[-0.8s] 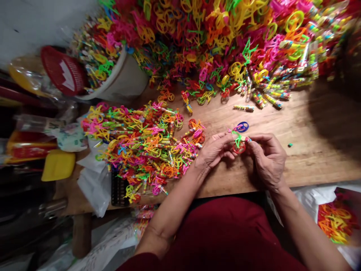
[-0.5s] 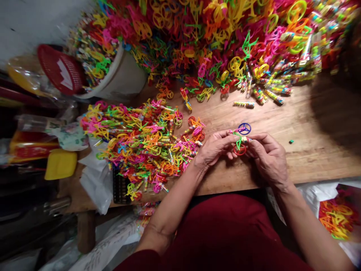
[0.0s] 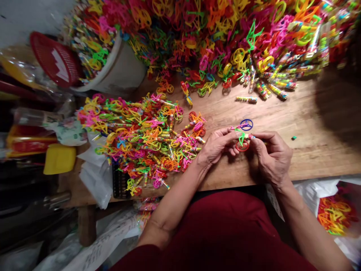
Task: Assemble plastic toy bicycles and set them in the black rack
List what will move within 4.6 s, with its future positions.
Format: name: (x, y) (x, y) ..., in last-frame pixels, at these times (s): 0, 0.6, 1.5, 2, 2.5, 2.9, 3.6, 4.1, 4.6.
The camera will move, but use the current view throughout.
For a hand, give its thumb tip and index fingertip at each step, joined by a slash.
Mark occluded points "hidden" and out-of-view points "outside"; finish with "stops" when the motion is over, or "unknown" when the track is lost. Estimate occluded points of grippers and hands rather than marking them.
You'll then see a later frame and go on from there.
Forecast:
green toy bicycle with dark blue and red wheels: (243, 136) (248, 137) (254, 144) (229, 144) (168, 121) hidden hidden (187, 127) (187, 127)
candy tube: (249, 137) (254, 135) (260, 143) (246, 147) hidden hidden hidden hidden hidden
candy tube: (246, 100) (246, 100) (246, 100) (246, 100) (239, 101) (254, 109) (262, 115) (253, 113) (255, 117)
yellow toy bicycle with blue handlebar: (186, 93) (186, 93) (186, 93) (186, 93) (186, 93) (186, 93) (205, 91) (234, 115) (241, 117)
green toy bicycle with pink and red wheels: hidden hidden hidden hidden hidden hidden (229, 91) (249, 136) hidden
left hand: (246, 134)/(243, 136) (254, 133)/(247, 138) (256, 140)/(253, 147) (229, 136)/(227, 143) (168, 118)/(167, 125) (180, 102)/(166, 106) (214, 96)/(207, 97) (244, 112)/(233, 114) (246, 116)/(238, 117)
right hand: (252, 138)/(251, 137) (257, 136)/(256, 135) (262, 146)/(260, 143) (247, 149)/(245, 139) (240, 102)/(241, 103) (248, 115)/(251, 113) (253, 116)/(252, 111) (255, 121)/(255, 105) (256, 120)/(255, 113)

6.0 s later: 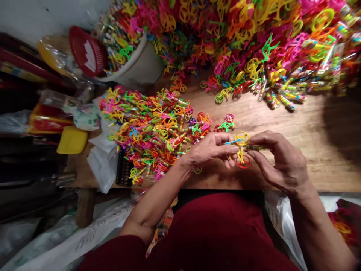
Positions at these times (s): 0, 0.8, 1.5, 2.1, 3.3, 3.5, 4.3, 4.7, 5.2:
yellow toy bicycle with blue handlebar: (241, 151) (131, 133) (131, 133) (131, 133) hidden hidden hidden hidden hidden
green toy bicycle with pink and red wheels: (227, 125) (227, 125) (228, 118) (231, 131) (172, 129) hidden hidden hidden hidden
candy tube: hidden hidden (263, 119) (244, 135) (189, 137) hidden hidden hidden hidden
yellow toy bicycle with turquoise and lime wheels: (223, 95) (223, 95) (223, 95) (223, 95) (223, 95) (223, 95) (226, 91) (235, 132) (243, 139)
candy tube: hidden hidden hidden hidden hidden (276, 109) (267, 123) (244, 132) (250, 139)
left hand: (245, 147)/(235, 148) (227, 134)/(219, 126) (229, 123)/(228, 123) (235, 128)/(236, 133) (180, 128)/(171, 124) (98, 108)/(79, 95) (226, 97)/(228, 100) (239, 130)/(243, 130) (244, 137)/(251, 136)
right hand: (248, 151)/(247, 138) (268, 127)/(266, 127) (250, 119)/(252, 118) (244, 140)/(246, 133) (236, 147)/(232, 131) (272, 120)/(272, 113) (258, 127)/(262, 124) (247, 134)/(248, 129) (254, 142)/(253, 138)

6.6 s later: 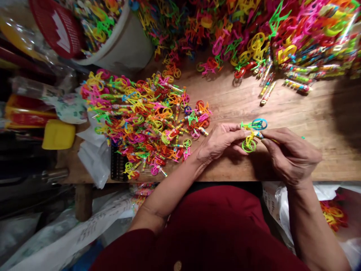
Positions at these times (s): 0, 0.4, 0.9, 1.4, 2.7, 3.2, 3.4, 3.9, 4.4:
yellow toy bicycle with turquoise and lime wheels: (252, 136) (256, 142) (256, 141) (258, 141) (254, 143) (201, 118) (103, 74) hidden hidden
candy tube: (259, 135) (264, 140) (265, 139) (265, 141) (259, 143) (218, 128) hidden hidden hidden
candy tube: hidden hidden hidden hidden hidden hidden hidden (269, 100) (282, 110)
left hand: (262, 134)/(254, 139) (263, 140)/(259, 143) (264, 138)/(256, 144) (268, 137)/(258, 144) (268, 140)/(255, 146) (202, 116)/(203, 124) (114, 86)/(111, 78) (236, 72)/(241, 65) (247, 80)/(240, 80)
right hand: (261, 142)/(258, 135) (268, 143)/(263, 138) (268, 146)/(267, 138) (270, 145)/(269, 138) (260, 150)/(255, 141) (243, 144)/(243, 124) (267, 111)/(261, 103) (270, 103)/(263, 97) (276, 120)/(274, 111)

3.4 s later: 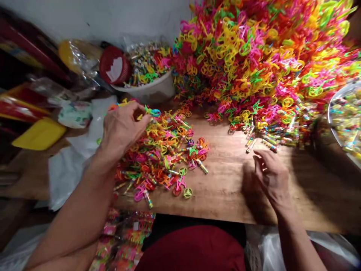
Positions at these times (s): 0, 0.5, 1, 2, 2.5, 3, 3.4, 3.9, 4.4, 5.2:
yellow toy bicycle with turquoise and lime wheels: (150, 113) hidden hidden hidden hidden hidden hidden hidden hidden (173, 120)
orange toy bicycle with red and yellow wheels: hidden hidden hidden (247, 145) (247, 145) (245, 143) (254, 158) (234, 164) (225, 165) (244, 183)
candy tube: hidden (254, 151) (262, 160) (276, 198) (284, 220) (273, 202) (266, 189) (258, 175) (254, 173) (264, 177)
left hand: (148, 118)/(148, 112) (232, 126)/(236, 122) (240, 136)/(235, 134) (219, 188)/(223, 184) (207, 165)/(211, 159) (201, 164)/(203, 162) (224, 155)/(225, 155) (235, 159)/(239, 165) (224, 163)/(234, 162) (240, 180)/(244, 184)
right hand: (252, 158)/(248, 152) (254, 153)/(250, 147) (258, 166)/(257, 159) unknown

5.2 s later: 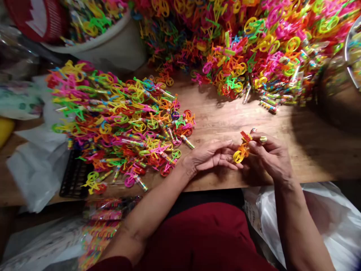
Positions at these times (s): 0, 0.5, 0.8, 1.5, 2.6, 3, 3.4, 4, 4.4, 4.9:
orange toy bicycle with red and yellow wheels: (243, 148) (237, 149) (228, 140) (232, 143) (233, 159) (234, 161) (234, 162) (201, 145) hidden hidden
candy tube: (263, 139) (263, 136) (268, 144) (258, 144) (258, 164) (261, 166) (257, 167) (254, 161) (262, 151) (259, 150)
candy tube with red tip: (253, 132) (253, 132) (253, 132) (240, 143) (238, 158) (239, 159) (239, 161) (215, 149) hidden hidden
left hand: (237, 147)/(242, 150) (236, 152)/(237, 150) (228, 144)/(225, 141) (233, 144)/(236, 144) (239, 156)/(234, 159) (237, 159)/(235, 161) (239, 159)/(233, 161) (202, 145)/(200, 145) (188, 90)/(184, 80) (224, 92)/(218, 85)
right hand: (246, 141)/(241, 142) (254, 138)/(250, 133) (260, 141)/(260, 142) (242, 145)/(240, 142) (250, 166)/(241, 158) (249, 166)/(242, 159) (250, 167)/(240, 162) (243, 158)/(238, 150) (250, 150)/(247, 147) (252, 149)/(247, 147)

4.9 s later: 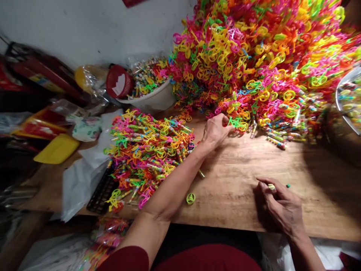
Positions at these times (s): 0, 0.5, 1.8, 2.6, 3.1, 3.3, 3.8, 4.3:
candy tube: (271, 187) (264, 179) (250, 177) (251, 182) (220, 153) hidden hidden hidden
green toy bicycle with yellow and red wheels: (236, 123) (237, 171) (247, 174) (248, 177) (209, 144) (166, 125) hidden hidden
candy tube: hidden hidden hidden hidden hidden hidden (275, 143) (250, 162)
left hand: (234, 129)/(230, 123) (236, 171)/(235, 165) (247, 175)/(249, 176) (249, 178)/(250, 180) (211, 144)/(207, 148) (179, 126)/(175, 118) (232, 130)/(230, 125) (226, 139)/(225, 137)
right hand: (263, 185)/(259, 182) (259, 180)/(256, 176) (255, 179)/(252, 177) (256, 183)/(252, 183) (260, 170)/(260, 161) (275, 151)/(277, 146) (274, 144)/(275, 146) (248, 160)/(249, 158)

